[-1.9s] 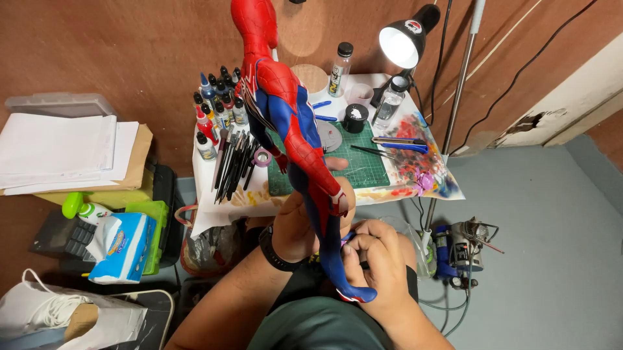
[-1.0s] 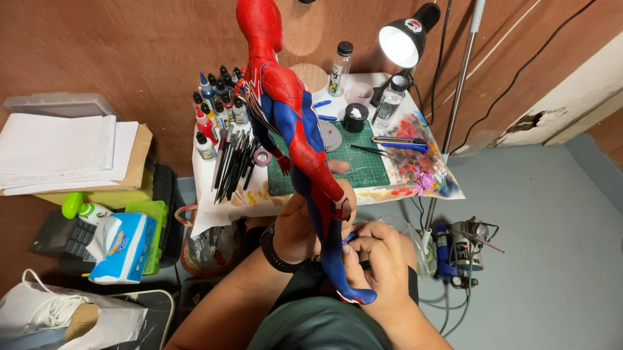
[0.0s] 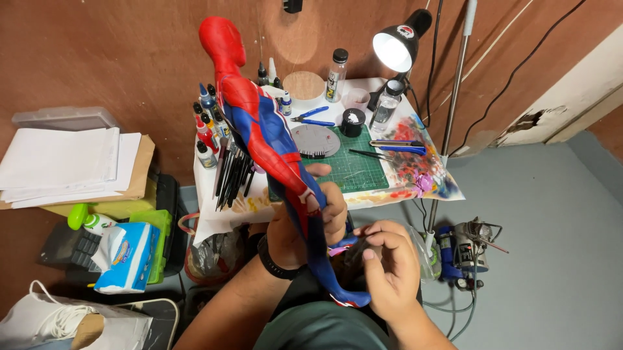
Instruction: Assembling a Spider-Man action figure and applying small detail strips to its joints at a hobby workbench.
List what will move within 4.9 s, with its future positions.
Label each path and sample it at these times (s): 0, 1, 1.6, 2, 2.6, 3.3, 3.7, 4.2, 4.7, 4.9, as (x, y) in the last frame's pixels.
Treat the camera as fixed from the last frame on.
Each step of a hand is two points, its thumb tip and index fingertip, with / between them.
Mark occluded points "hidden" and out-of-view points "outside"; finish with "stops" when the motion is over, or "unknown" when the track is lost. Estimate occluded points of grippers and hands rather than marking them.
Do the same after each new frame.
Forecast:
large Spider-Man action figure: (282, 165) (316, 290) (338, 287) (360, 258) (357, 281) (351, 287) stops
left hand: (310, 201)/(325, 171) (340, 270)/(322, 252) (334, 238)/(340, 234) (324, 202)/(334, 178) (360, 215)/(374, 206) (363, 210)/(373, 214) (362, 209)/(354, 224) (362, 211)/(355, 226) (361, 211)/(371, 215) (361, 209)/(376, 203)
right hand: (371, 249)/(369, 242) (402, 225)/(381, 226) (371, 224)/(357, 229) (381, 237)/(372, 226) (404, 245)/(384, 240) (369, 205)/(372, 202) (369, 202)/(368, 208) stops

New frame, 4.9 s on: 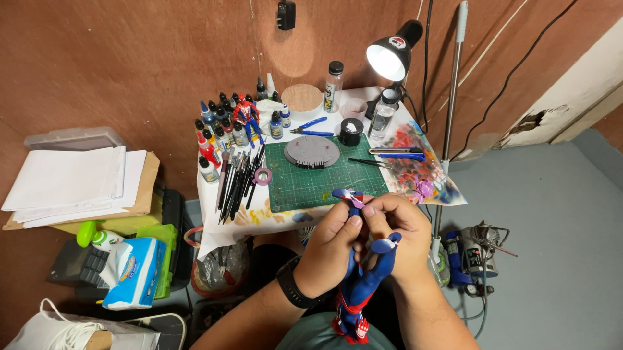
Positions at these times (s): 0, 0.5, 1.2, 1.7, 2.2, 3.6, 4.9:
left hand: (360, 217)/(375, 210) (356, 217)/(367, 210) (353, 214)/(356, 227) (351, 210)/(359, 224) (351, 209)/(368, 210) (352, 216)/(374, 204) (356, 228)/(390, 209)
right hand: (367, 208)/(366, 218) (365, 212)/(362, 216) (364, 212)/(361, 218) (362, 210)/(360, 215) (362, 211)/(359, 216) (371, 212)/(366, 226) (366, 234)/(371, 232)

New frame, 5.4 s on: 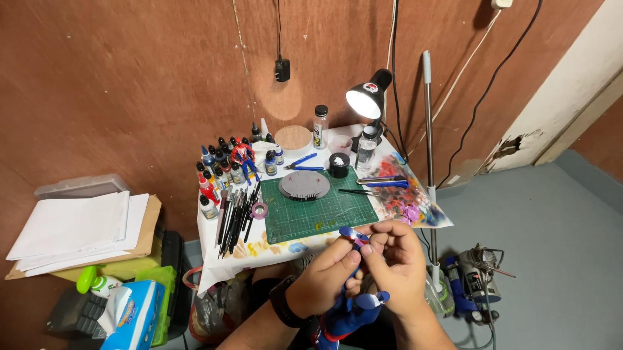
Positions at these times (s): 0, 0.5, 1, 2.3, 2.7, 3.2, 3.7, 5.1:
large Spider-Man action figure: (339, 321) (335, 325) (333, 326) (329, 323) stops
left hand: (359, 253)/(376, 246) (361, 255)/(370, 264) (362, 255)/(372, 265) (363, 256)/(360, 270) (362, 258)/(357, 270) (363, 257)/(361, 267) (363, 255)/(355, 273) (362, 256)/(351, 268)
right hand: (367, 245)/(376, 232) (368, 245)/(382, 229) (371, 245)/(387, 230) (376, 246)/(373, 238) (377, 246)/(372, 248) (375, 244)/(372, 248) (381, 244)/(376, 237) (373, 246)/(377, 229)

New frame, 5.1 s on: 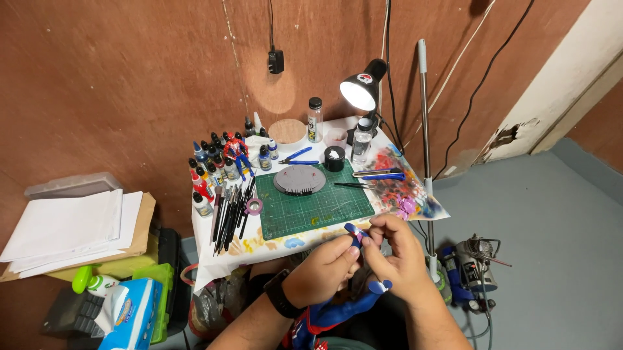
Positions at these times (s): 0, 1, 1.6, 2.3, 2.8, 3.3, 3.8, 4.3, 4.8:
large Spider-Man action figure: (321, 317) (324, 315) (322, 313) (328, 296) (325, 293) (306, 286) (224, 308) (263, 318) (332, 313)
left hand: (358, 250)/(347, 263) (321, 236)/(332, 244) (329, 242)/(340, 253) (336, 230)/(342, 239) (330, 221)/(334, 229) (305, 248)/(310, 256) (227, 280)/(236, 263) (317, 292)/(316, 292) (364, 304)/(368, 302)
right hand: (369, 241)/(373, 223) (359, 272)/(360, 251) (360, 270)/(362, 248) (370, 254)/(377, 231) (336, 273)/(340, 270) (319, 297)/(330, 288) (362, 231)/(361, 229) (374, 250)/(372, 247) (428, 281)/(425, 280)

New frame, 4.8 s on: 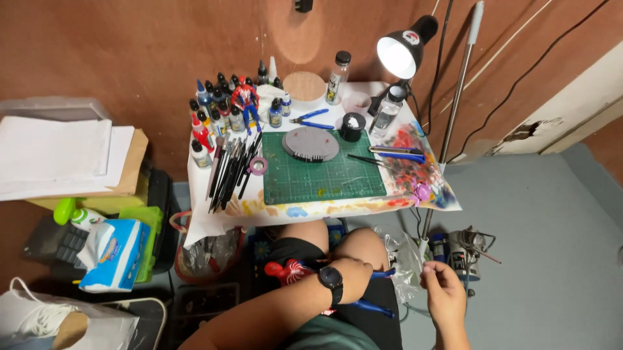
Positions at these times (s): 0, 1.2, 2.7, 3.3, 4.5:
roll of purple masking tape: (258, 166) (312, 191) (342, 210) (316, 203) (284, 175)
left hand: (358, 278)/(361, 277) (304, 200)/(314, 197) (335, 211)/(318, 214) (330, 199)/(319, 205) (368, 265)/(367, 263)
right hand: (428, 269)/(424, 267) (338, 224)/(342, 208) (387, 203)/(389, 194) (344, 220)/(345, 220) (454, 285)/(455, 283)

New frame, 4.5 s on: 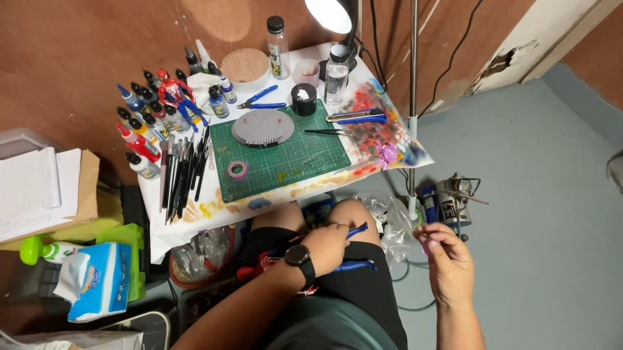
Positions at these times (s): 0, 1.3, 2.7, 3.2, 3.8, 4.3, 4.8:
large Spider-Man action figure: (304, 267) (291, 274) (277, 291) (275, 291) (274, 291) (275, 285) (272, 276)
strip of purple masking tape: (426, 246) (363, 238) (325, 217) (323, 213) (320, 209) (316, 212) (286, 225)
left hand: (346, 240)/(345, 238) (304, 222)/(320, 217) (320, 232)/(318, 226) (318, 231)/(328, 210) (317, 233)/(330, 198) (309, 213)/(305, 228) (269, 214)/(296, 225)
right hand: (431, 243)/(431, 241) (369, 233)/(370, 222) (331, 215)/(345, 173) (328, 213)/(341, 172) (322, 209)/(341, 174) (317, 224)/(329, 184) (305, 235)/(305, 233)

